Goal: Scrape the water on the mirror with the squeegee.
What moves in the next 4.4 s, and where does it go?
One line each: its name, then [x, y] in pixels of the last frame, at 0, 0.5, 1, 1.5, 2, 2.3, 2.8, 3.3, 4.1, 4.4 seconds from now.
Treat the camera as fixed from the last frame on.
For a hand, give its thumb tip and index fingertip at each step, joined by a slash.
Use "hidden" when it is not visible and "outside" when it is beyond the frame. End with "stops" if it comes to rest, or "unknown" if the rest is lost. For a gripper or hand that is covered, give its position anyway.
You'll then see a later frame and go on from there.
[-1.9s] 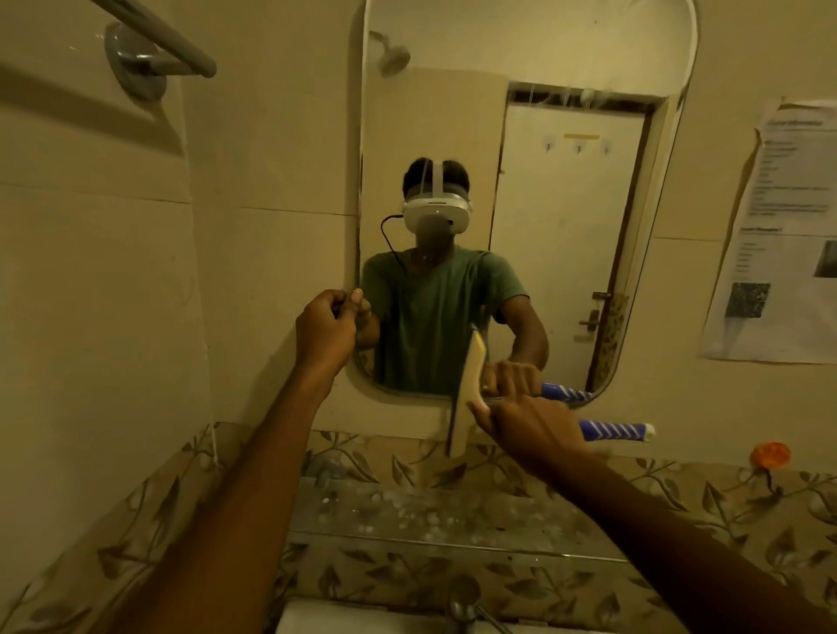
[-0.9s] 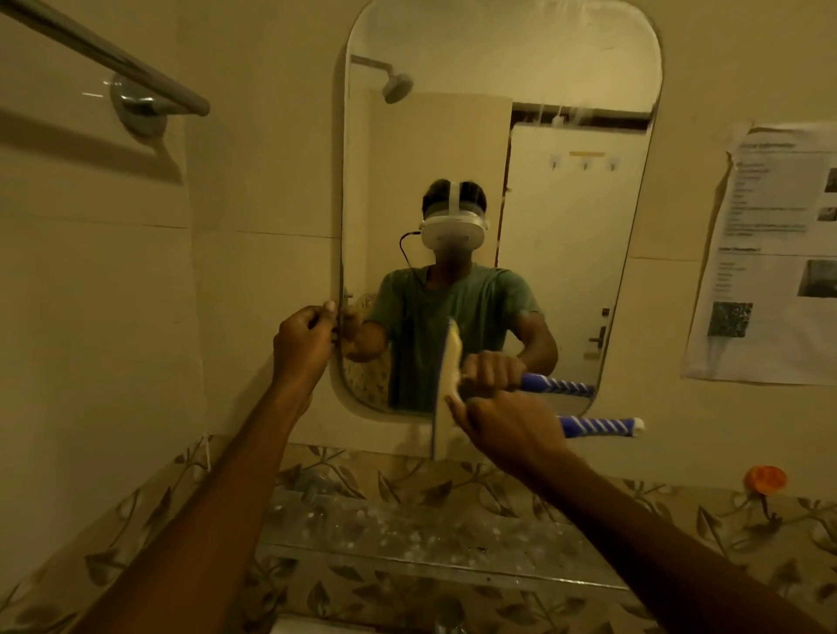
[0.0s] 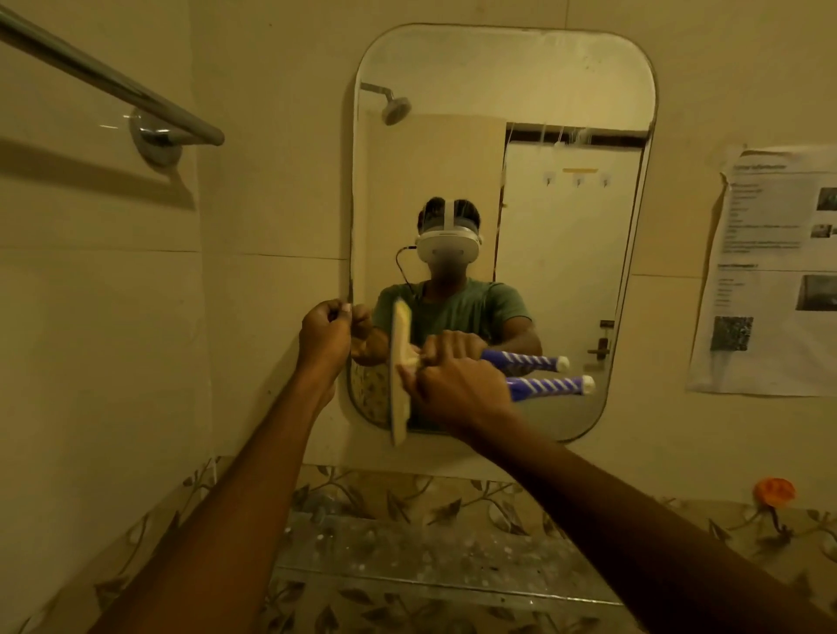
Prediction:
white squeegee with blue striped handle: [438, 380] [527, 372] [478, 359] [435, 316] [545, 315] [433, 290] [535, 301] [481, 306] [458, 236] [543, 229]
left hand: [346, 304]/[362, 308] [342, 304]/[356, 307] [341, 304]/[356, 308] [334, 241]/[358, 261] [338, 245]/[360, 261] [334, 241]/[358, 262] [334, 216]/[352, 245] [331, 194]/[353, 218] [339, 155]/[363, 179] [339, 154]/[362, 178]
right hand: [407, 374]/[422, 365] [501, 353]/[510, 351] [450, 348]/[465, 340] [401, 299]/[430, 312] [517, 294]/[524, 305] [399, 268]/[433, 301] [505, 280]/[514, 290] [450, 287]/[472, 307] [419, 213]/[450, 246] [517, 228]/[528, 226]

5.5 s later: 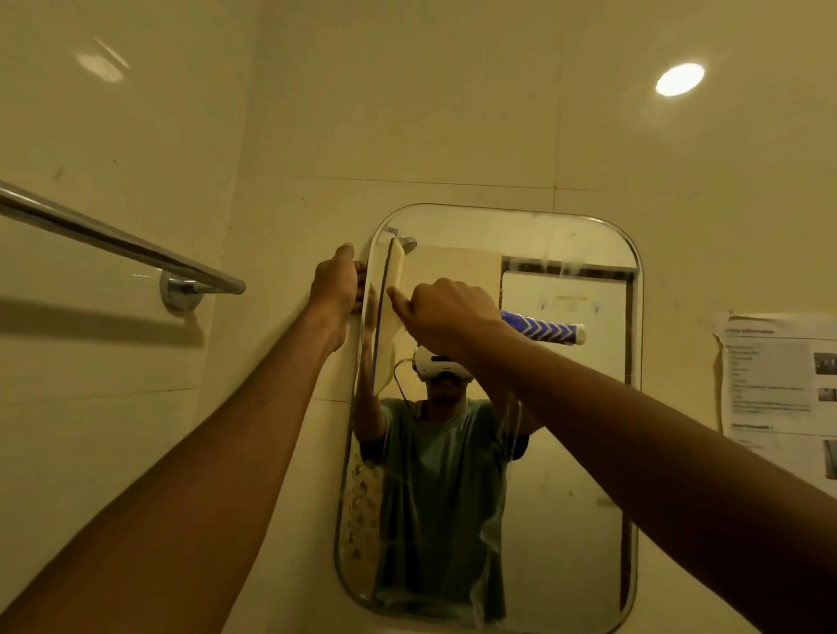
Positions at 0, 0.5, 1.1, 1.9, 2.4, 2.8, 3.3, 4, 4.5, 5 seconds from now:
white squeegee with blue striped handle: [425, 310] [516, 301] [547, 289] [597, 297] [596, 261] [619, 356] [601, 324] [617, 285] [615, 276] [605, 256]
left hand: [351, 246]/[382, 274] [353, 252]/[381, 274] [348, 249]/[380, 274] [360, 250]/[382, 268] [363, 249]/[383, 269] [366, 248]/[381, 271] [369, 249]/[378, 275] [376, 249]/[379, 278] stops
right hand: [387, 290]/[423, 323] [482, 277]/[511, 318] [526, 271]/[531, 265] [586, 273]/[598, 308] [587, 233]/[571, 259] [620, 320]/[595, 348] [611, 292]/[583, 322] [605, 258]/[589, 273] [610, 255]/[607, 254] [600, 254]/[603, 239]

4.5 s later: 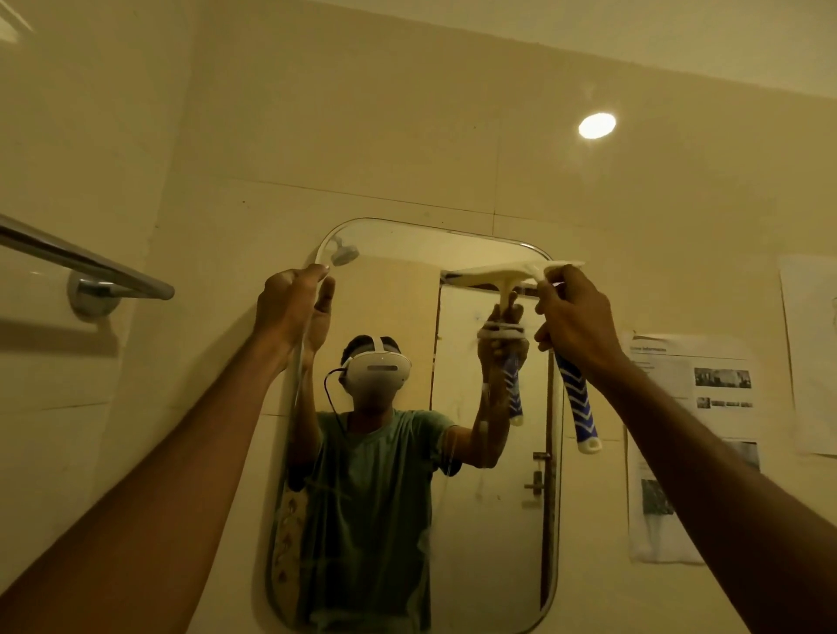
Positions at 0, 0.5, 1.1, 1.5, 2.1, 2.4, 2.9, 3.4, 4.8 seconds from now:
white squeegee with blue striped handle: [544, 298] [537, 279] [536, 366] [541, 395] [536, 357] [534, 461] [530, 497] [523, 474] [501, 589]
left hand: [324, 262]/[326, 291] [324, 264]/[327, 289] [316, 263]/[322, 290] [317, 292]/[321, 323] [305, 334]/[310, 360] [301, 349]/[306, 375] [296, 381]/[303, 408] [295, 392]/[302, 418] [283, 440]/[291, 470]
right hand: [541, 279]/[538, 277] [532, 278]/[535, 264] [529, 368]/[520, 391] [535, 406]/[525, 432] [529, 361]/[520, 384] [525, 472]/[512, 495] [523, 509]/[514, 536] [516, 484]/[505, 516] [498, 598]/[481, 631]

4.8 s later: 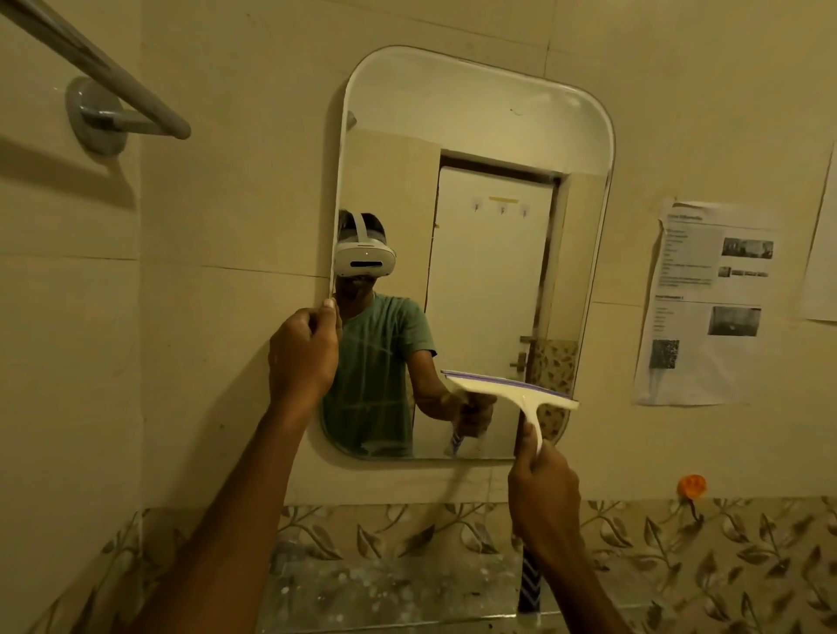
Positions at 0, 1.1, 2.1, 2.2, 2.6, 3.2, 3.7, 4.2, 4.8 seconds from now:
white squeegee with blue striped handle: [531, 421] [394, 390] [416, 456] [454, 454] [425, 447] [417, 421] [464, 409] [482, 409] [427, 452]
left hand: [328, 298]/[340, 324] [299, 297]/[328, 322] [307, 301]/[332, 336] [308, 301]/[334, 336] [314, 301]/[337, 329] [305, 298]/[341, 326] stops
right hand: [530, 426]/[510, 452] [393, 405]/[406, 407] [412, 465]/[434, 460] [452, 461]/[472, 459] [423, 455]/[443, 447] [414, 427]/[431, 424] [465, 419]/[481, 434] [481, 416]/[500, 450] [420, 457]/[455, 462]

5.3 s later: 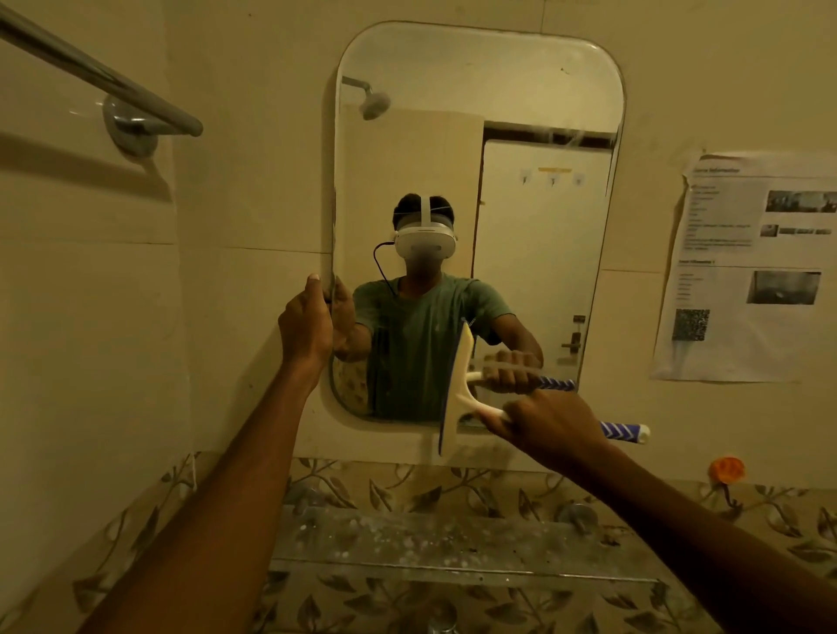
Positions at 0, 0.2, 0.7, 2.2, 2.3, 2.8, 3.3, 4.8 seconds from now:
white squeegee with blue striped handle: [487, 409] [478, 362] [466, 407] [470, 413] [487, 413] [515, 398] [556, 418] [554, 429]
left hand: [309, 274]/[338, 302] [310, 274]/[338, 302] [309, 277]/[339, 299] [315, 287]/[337, 311] [316, 297]/[335, 321] [320, 306]/[327, 320] [316, 306]/[327, 321] [315, 308]/[335, 331]
right hand: [484, 416]/[509, 422] [475, 367]/[494, 379] [459, 412]/[489, 437] [465, 420]/[504, 435] [485, 418]/[514, 431] [507, 399]/[542, 418] [558, 426]/[591, 457] [560, 444]/[584, 456]

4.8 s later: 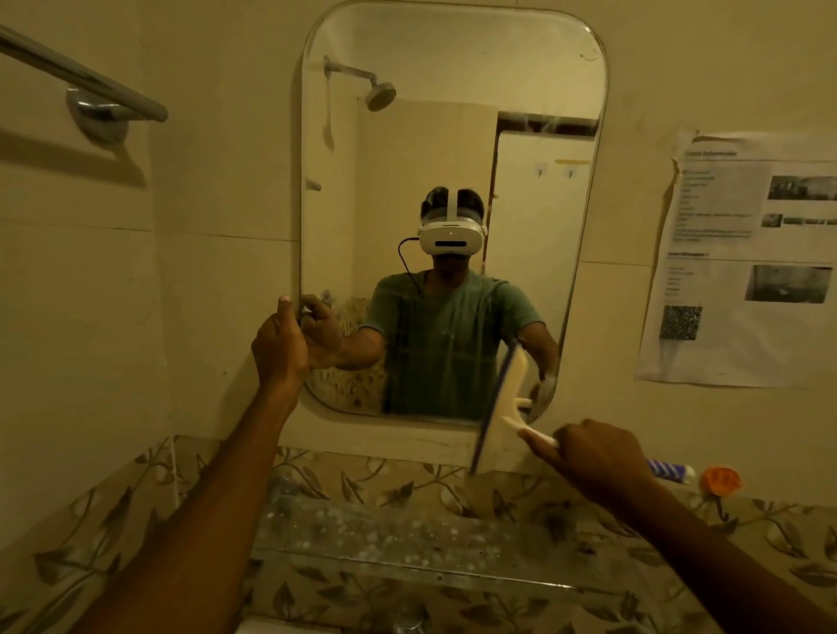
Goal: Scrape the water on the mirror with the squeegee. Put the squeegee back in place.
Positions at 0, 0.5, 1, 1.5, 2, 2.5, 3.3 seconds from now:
white squeegee with blue striped handle: [526, 429] [496, 427] [559, 445] [575, 447] [586, 441] [739, 582] outside
left hand: [282, 296]/[306, 320] [281, 301]/[303, 319] [290, 301]/[306, 320] [296, 326]/[298, 333] [398, 381]/[380, 365] [575, 554]/[547, 505] outside
right hand: [527, 444]/[558, 458] [489, 427]/[527, 451] [560, 454]/[593, 474] [591, 463]/[609, 489] [589, 447]/[617, 499] [752, 585]/outside outside

